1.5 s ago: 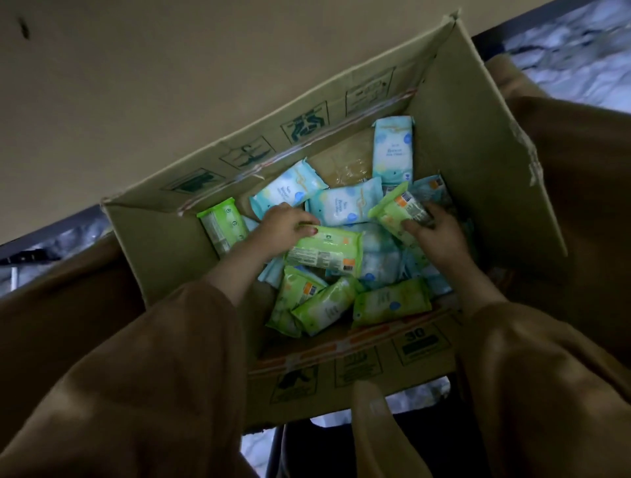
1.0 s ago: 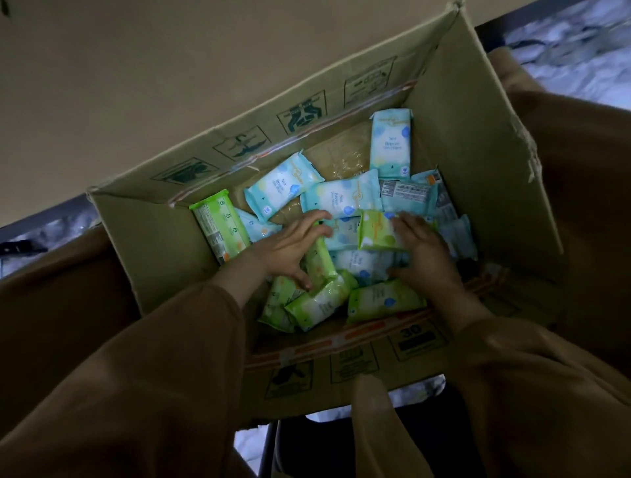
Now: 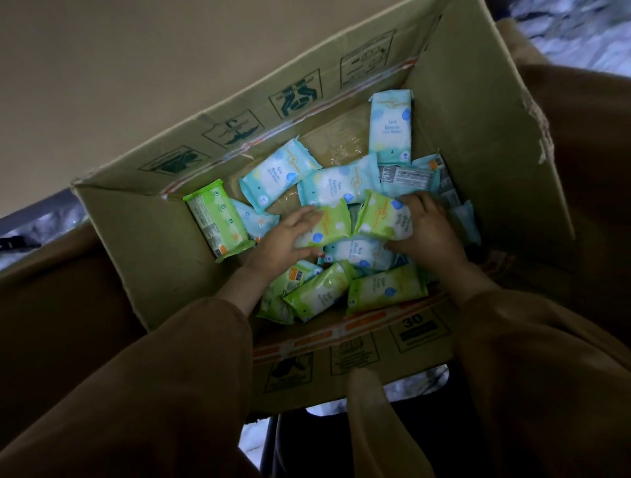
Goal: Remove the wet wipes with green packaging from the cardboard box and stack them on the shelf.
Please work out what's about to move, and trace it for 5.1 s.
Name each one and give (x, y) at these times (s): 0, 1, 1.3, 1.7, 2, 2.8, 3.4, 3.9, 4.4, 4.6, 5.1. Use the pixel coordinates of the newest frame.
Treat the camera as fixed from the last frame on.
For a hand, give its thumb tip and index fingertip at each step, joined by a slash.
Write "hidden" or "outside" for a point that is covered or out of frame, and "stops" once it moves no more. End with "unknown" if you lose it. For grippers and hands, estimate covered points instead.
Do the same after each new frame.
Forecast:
green wet wipes pack: (321, 227) (290, 179) (177, 120) hidden hidden hidden hidden hidden hidden hidden hidden
green wet wipes pack: (385, 218) (380, 168) (398, 65) hidden hidden hidden hidden hidden hidden hidden hidden
left hand: (322, 251)/(319, 207) (294, 215)/(268, 139) (213, 182)/(132, 23) unknown
right hand: (387, 246)/(399, 199) (400, 231)/(414, 174) (432, 126)/(462, 35) unknown

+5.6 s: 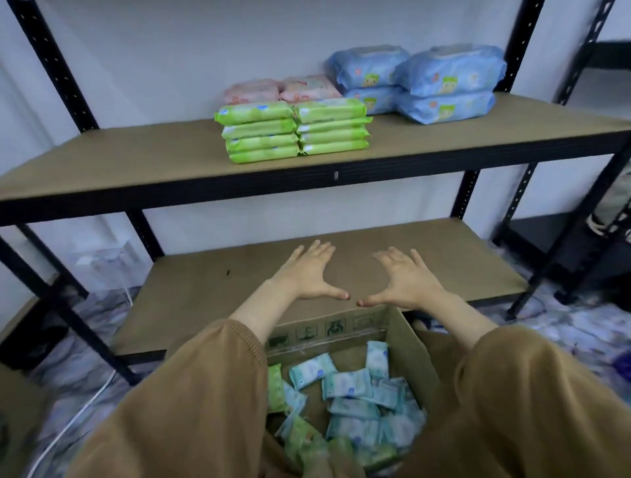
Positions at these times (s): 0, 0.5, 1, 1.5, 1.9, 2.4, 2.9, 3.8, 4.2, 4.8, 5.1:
green wet wipes pack: (325, 455) (325, 455) (325, 455) (334, 458) (332, 411) (328, 404) (308, 329) (251, 89) (252, 69) (259, 97) (258, 97)
green wet wipes pack: (376, 456) (376, 456) (376, 456) (365, 457) (366, 409) (366, 399) (359, 326) (340, 97) (332, 85) (332, 97) (333, 97)
left hand: (350, 295)/(335, 241) (330, 383)/(316, 340) (324, 444)/(311, 402) (333, 458)/(332, 439) (329, 406)/(326, 385) (324, 422)/(319, 388) (305, 344)/(295, 311) (246, 126)/(238, 70) (255, 103)/(247, 76) (259, 120)/(264, 100) (260, 120)/(265, 101)
right hand: (356, 300)/(370, 249) (340, 393)/(354, 351) (350, 445)/(359, 406) (359, 468)/(366, 446) (366, 429)/(375, 395) (370, 415)/(378, 389) (365, 356)/(376, 323) (337, 127)/(352, 74) (328, 114)/(333, 78) (323, 118)/(319, 93) (323, 117)/(320, 92)

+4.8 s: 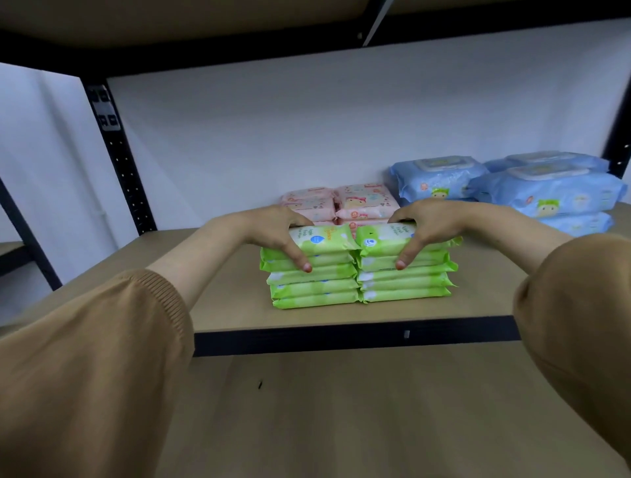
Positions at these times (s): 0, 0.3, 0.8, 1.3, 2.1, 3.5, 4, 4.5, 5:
left hand: (311, 265)/(318, 236) (313, 266)/(320, 236) (311, 264)/(318, 223) (327, 244)/(329, 191) (419, 430)/(389, 334) outside outside outside outside
right hand: (390, 264)/(383, 225) (390, 261)/(384, 223) (391, 264)/(377, 219) (389, 250)/(383, 198) (451, 433)/(467, 324) outside outside outside outside

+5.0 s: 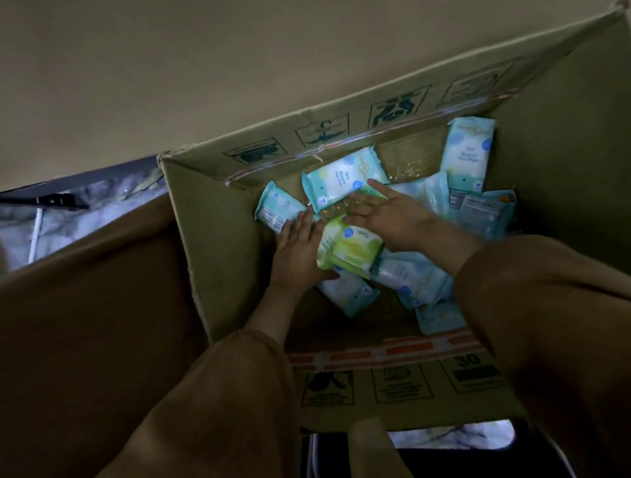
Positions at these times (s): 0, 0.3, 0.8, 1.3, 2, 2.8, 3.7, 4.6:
green wet wipes pack: (330, 243) (328, 229) (317, 181) hidden hidden hidden hidden hidden
green wet wipes pack: (357, 246) (378, 210) (436, 155) hidden hidden hidden hidden hidden
left hand: (340, 267)/(320, 210) (337, 252)/(309, 202) (317, 221)/(279, 135) unknown
right hand: (379, 233)/(337, 207) (396, 224)/(389, 174) (445, 209)/(488, 116) unknown

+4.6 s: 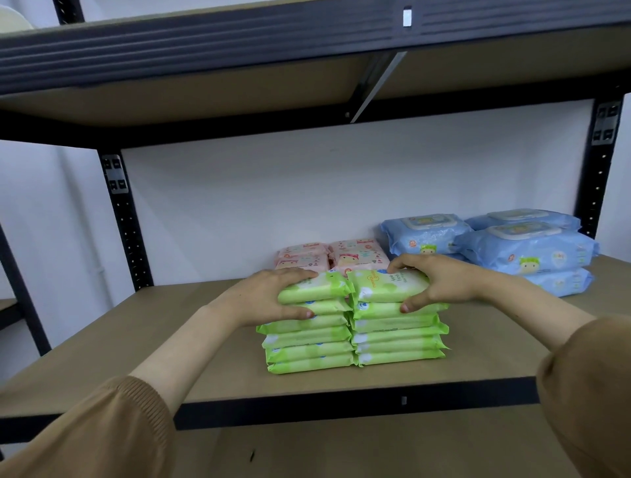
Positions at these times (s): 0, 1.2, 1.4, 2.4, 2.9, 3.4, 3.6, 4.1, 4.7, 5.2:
green wet wipes pack: (305, 323) (311, 325) (309, 323) (190, 328) (156, 330) (152, 330) (153, 330) (155, 330) (160, 307) (183, 281)
green wet wipes pack: (395, 321) (390, 327) (386, 326) (260, 322) (230, 320) (228, 319) (226, 321) (228, 322) (221, 306) (229, 282)
green wet wipes pack: (311, 309) (314, 313) (312, 312) (190, 316) (155, 318) (152, 318) (152, 318) (154, 317) (161, 296) (184, 273)
green wet wipes pack: (398, 307) (390, 313) (386, 312) (256, 310) (225, 309) (225, 309) (222, 309) (223, 311) (217, 296) (227, 275)
green wet wipes pack: (310, 289) (314, 293) (313, 291) (190, 298) (154, 301) (150, 300) (149, 300) (144, 301) (157, 283) (183, 262)
green wet wipes pack: (391, 286) (386, 291) (382, 290) (253, 291) (222, 291) (220, 291) (217, 291) (226, 291) (222, 279) (233, 261)
stack of green wet wipes packs: (354, 348) (353, 351) (351, 350) (228, 347) (197, 347) (195, 347) (195, 347) (196, 348) (195, 326) (209, 297)
left hand: (319, 316)/(319, 268) (298, 381)/(308, 286) (293, 380)/(302, 289) (166, 380)/(181, 295) (150, 366)/(161, 283) (160, 358)/(162, 280) (166, 359)/(164, 278) (167, 370)/(159, 280) (145, 368)/(151, 289) (177, 316)/(178, 259)
right hand: (396, 309)/(383, 269) (405, 348)/(385, 268) (401, 348)/(382, 269) (275, 338)/(256, 273) (251, 337)/(215, 274) (241, 352)/(222, 280) (229, 354)/(215, 281) (245, 387)/(232, 299) (240, 353)/(227, 292) (240, 294)/(228, 251)

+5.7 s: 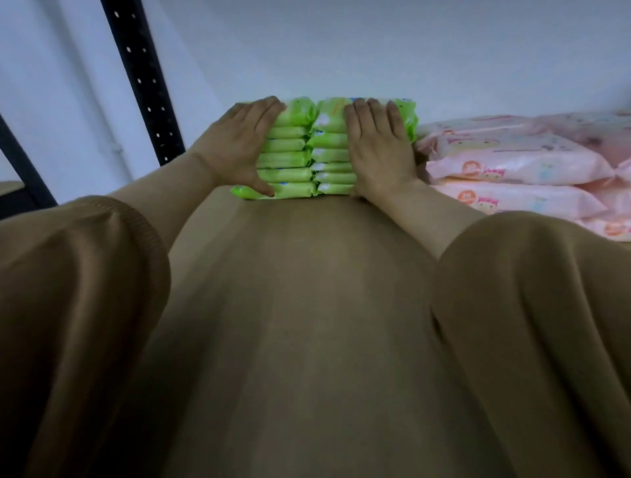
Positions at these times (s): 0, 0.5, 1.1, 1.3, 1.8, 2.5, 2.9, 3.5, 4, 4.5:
green wet wipes pack: (344, 140) (345, 136) (344, 133) (342, 133) (344, 133) (343, 133) (350, 127) stops
left hand: (268, 198)/(273, 107) (272, 196)/(275, 96) (264, 197)/(270, 103) (264, 197)/(270, 100) (260, 182)/(263, 109) (277, 184)/(272, 104) (278, 184)/(273, 87) (297, 197)/(278, 82) (297, 191)/(275, 72) (276, 223)/(261, 131)
right hand: (359, 177)/(362, 116) (361, 146)/(355, 82) (356, 171)/(352, 93) (350, 192)/(350, 96) (357, 169)/(353, 91) (354, 177)/(351, 89) (328, 176)/(333, 82) (333, 200)/(354, 76) (335, 201)/(355, 88) (312, 191)/(337, 123)

